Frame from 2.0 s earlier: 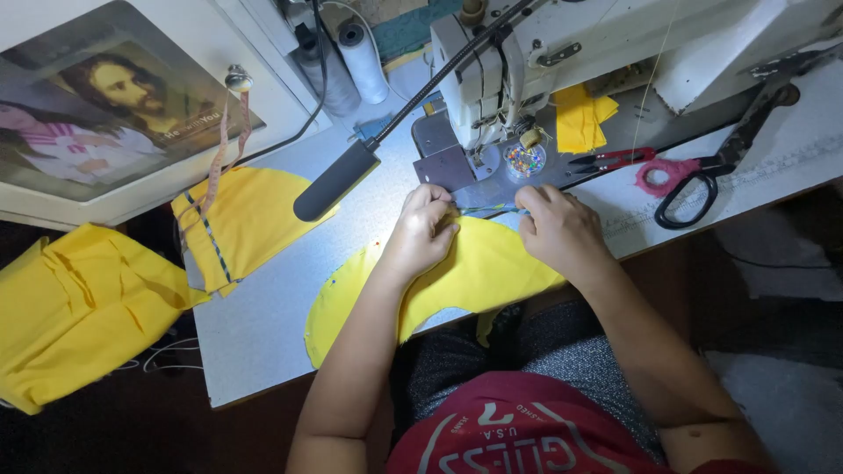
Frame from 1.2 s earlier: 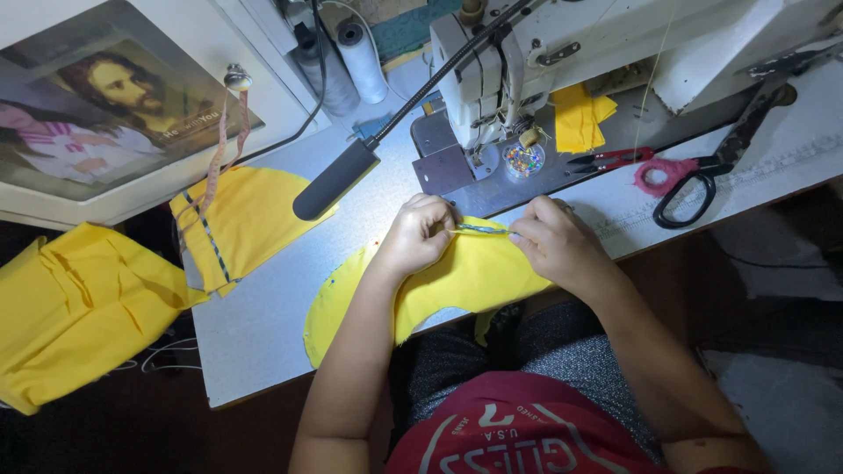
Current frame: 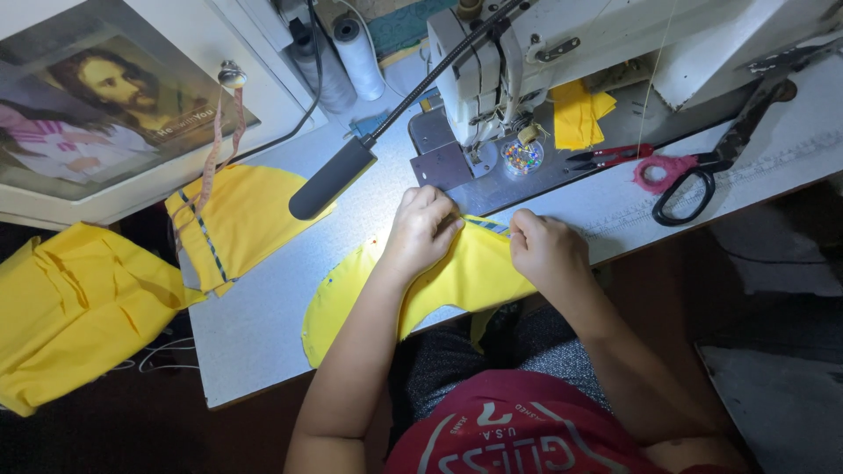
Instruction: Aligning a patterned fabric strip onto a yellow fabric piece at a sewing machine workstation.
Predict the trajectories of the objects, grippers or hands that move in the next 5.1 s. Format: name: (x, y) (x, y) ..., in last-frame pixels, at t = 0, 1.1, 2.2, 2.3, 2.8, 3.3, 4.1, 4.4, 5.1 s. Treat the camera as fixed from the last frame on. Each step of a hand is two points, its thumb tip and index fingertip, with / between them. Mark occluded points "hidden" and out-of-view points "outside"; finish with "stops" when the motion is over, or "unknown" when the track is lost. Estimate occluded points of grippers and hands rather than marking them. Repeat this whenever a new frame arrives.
left hand: (459, 223)/(455, 218) (467, 230)/(464, 213) (459, 237)/(459, 207) (460, 236)/(457, 206) (465, 234)/(451, 206) (464, 234)/(451, 205) (459, 224)/(451, 206) (454, 218)/(454, 206) (444, 233)/(446, 231)
right hand: (517, 239)/(520, 238) (504, 233)/(501, 231) (500, 240)/(500, 239) (500, 240)/(500, 238) (499, 237)/(500, 234) (499, 241)/(500, 232) (499, 224)/(502, 231) stops

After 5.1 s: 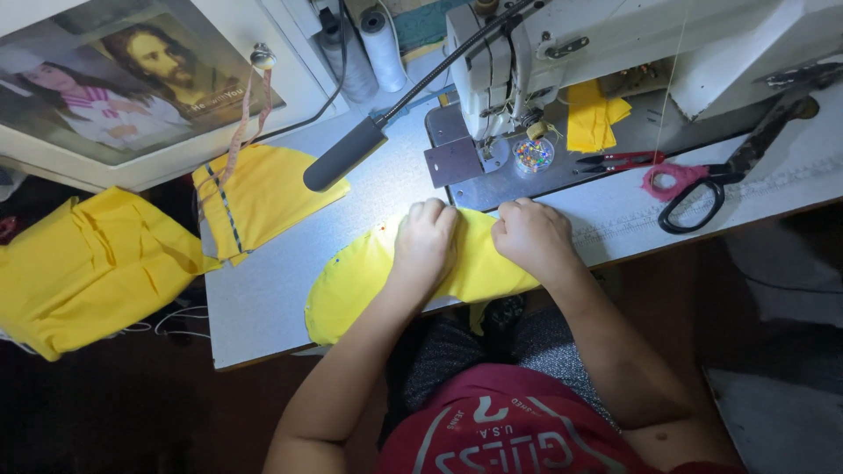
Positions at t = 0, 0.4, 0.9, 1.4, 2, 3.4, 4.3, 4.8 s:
curved yellow fabric piece: (445, 270) (422, 272) stops
blue plaid fabric strip: hidden hidden hidden (546, 248) (546, 272) (502, 228) (521, 244) (532, 252)
left hand: (450, 225)/(451, 222) (484, 263)/(462, 219) (500, 272)/(481, 221) (502, 272)/(486, 225) (500, 275)/(487, 230) (498, 271)/(487, 227) (499, 265)/(485, 226) (501, 263)/(486, 225)
right hand: (504, 221)/(508, 230) (504, 222)/(508, 233) (506, 222)/(505, 231) (573, 263)/(558, 240) (585, 308)/(596, 289) (514, 246)/(520, 245) (517, 232)/(528, 247) (545, 182)/(544, 169)

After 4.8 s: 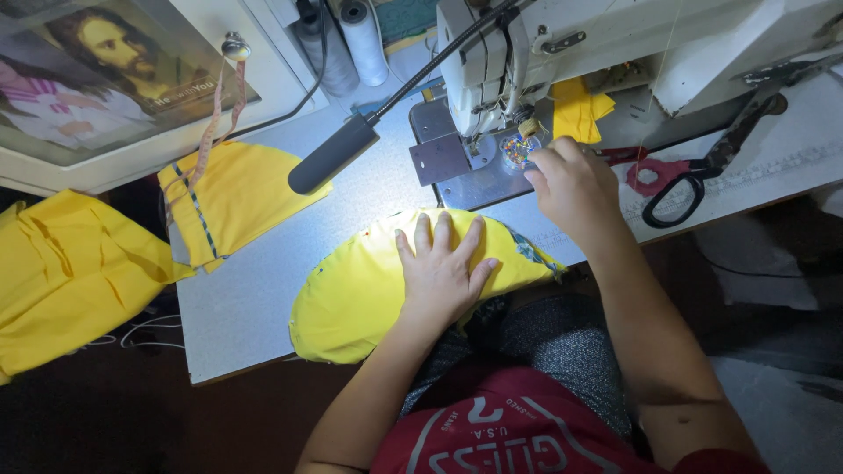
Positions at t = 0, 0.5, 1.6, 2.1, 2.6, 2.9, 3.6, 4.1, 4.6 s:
right hand: (537, 175)/(535, 162) (531, 151)/(539, 155) (519, 154)/(533, 156) (541, 136)/(553, 137) (529, 145)/(546, 132) (533, 141)/(545, 129) (512, 186)/(522, 198) (492, 211)/(500, 216) (490, 213)/(498, 217)

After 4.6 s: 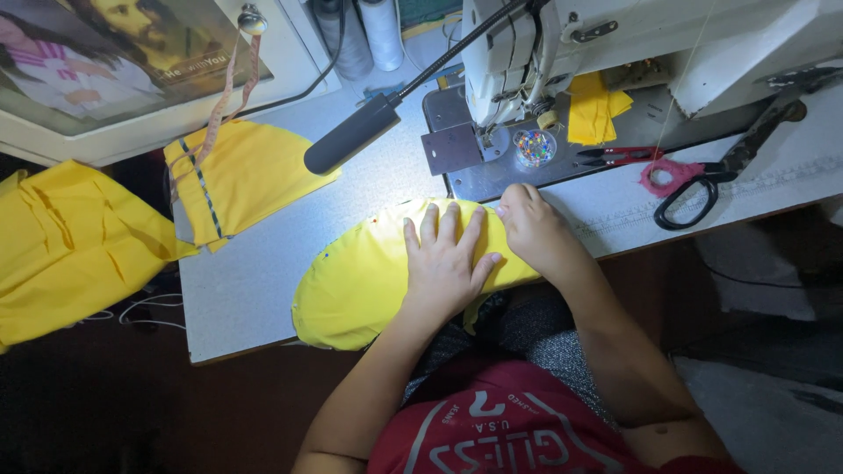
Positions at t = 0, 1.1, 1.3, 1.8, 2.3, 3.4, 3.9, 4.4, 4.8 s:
curved yellow fabric piece: (418, 263) (420, 265) (421, 266) (438, 262) (434, 252) (435, 231) stops
ball-head sewing pin: (498, 209) (501, 215) (501, 217) (498, 214) (485, 204) (462, 182) (457, 186) (452, 190) (451, 191)
left hand: (499, 254)/(481, 212) (497, 257)/(480, 216) (494, 251)/(480, 217) (466, 213)/(461, 198) (453, 202)/(447, 196) (443, 176)/(442, 156) (441, 176)/(439, 158) stops
right hand: (501, 208)/(508, 212) (504, 218)/(501, 222) (506, 220)/(503, 220) (502, 216)/(511, 223) (485, 204)/(496, 209) (467, 178)/(470, 189) (462, 185)/(468, 195) (453, 194)/(459, 203) (450, 198)/(455, 202)

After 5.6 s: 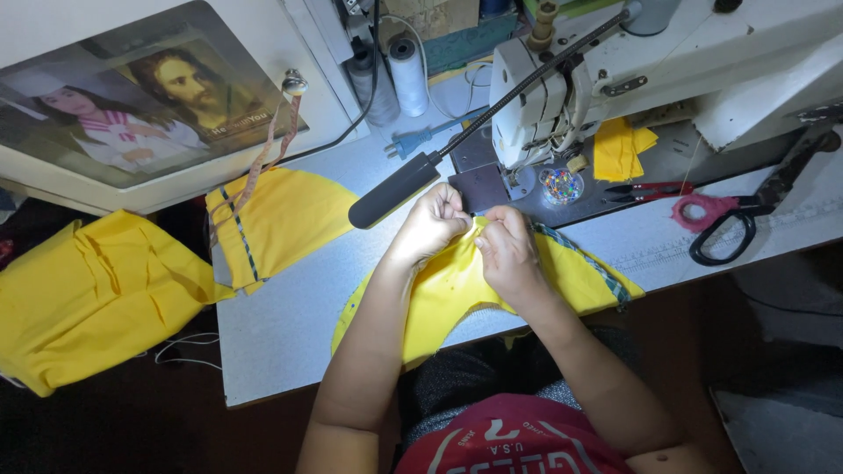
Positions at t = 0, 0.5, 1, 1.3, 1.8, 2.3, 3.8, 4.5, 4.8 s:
blue plaid fabric strip: (586, 258) (586, 258) (600, 262) (610, 262) (590, 244) (592, 247) (588, 244) stops
left hand: (468, 225)/(463, 208) (461, 222)/(459, 203) (424, 227)/(422, 207) (433, 237)/(434, 202) (444, 232)/(441, 202) (449, 236)/(440, 202) (437, 230)/(431, 208) (429, 236)/(432, 210) (433, 238)/(434, 211)
right hand: (479, 237)/(485, 244) (482, 232)/(488, 236) (495, 237)/(496, 227) (500, 233)/(498, 222) (456, 228)/(455, 224) (450, 228)/(453, 228) (451, 242)/(456, 244) stops

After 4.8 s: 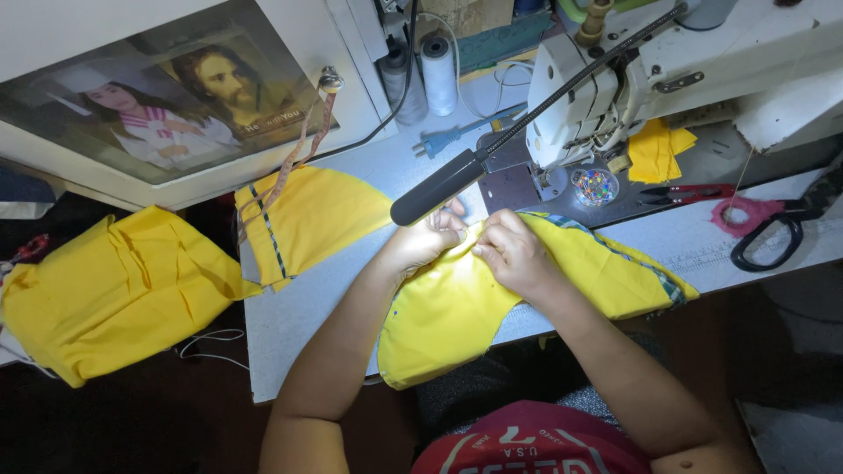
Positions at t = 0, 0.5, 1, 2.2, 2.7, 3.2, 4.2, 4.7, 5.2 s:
curved yellow fabric piece: (490, 286) (493, 280) (491, 292) (487, 289) (487, 289) (488, 288) (490, 290) (494, 274) (499, 262)
blue plaid fabric strip: (622, 250) (622, 254) (622, 256) (609, 263) (611, 261) (614, 258) (615, 260) (622, 268) (626, 269)
left hand: (462, 240)/(464, 212) (439, 246)/(447, 231) (457, 258)/(457, 243) (434, 247)/(439, 217) (430, 247)/(436, 214) (434, 251)/(438, 220) (447, 258)/(454, 226) (446, 247)/(449, 218) (445, 244)/(434, 183)
right hand: (477, 244)/(482, 247) (492, 237)/(489, 229) (460, 245)/(460, 238) (467, 254)/(475, 252) (463, 255)/(470, 253) (459, 265)/(467, 261) (458, 266)/(464, 262) (478, 248)/(478, 228) (446, 231)/(443, 220)

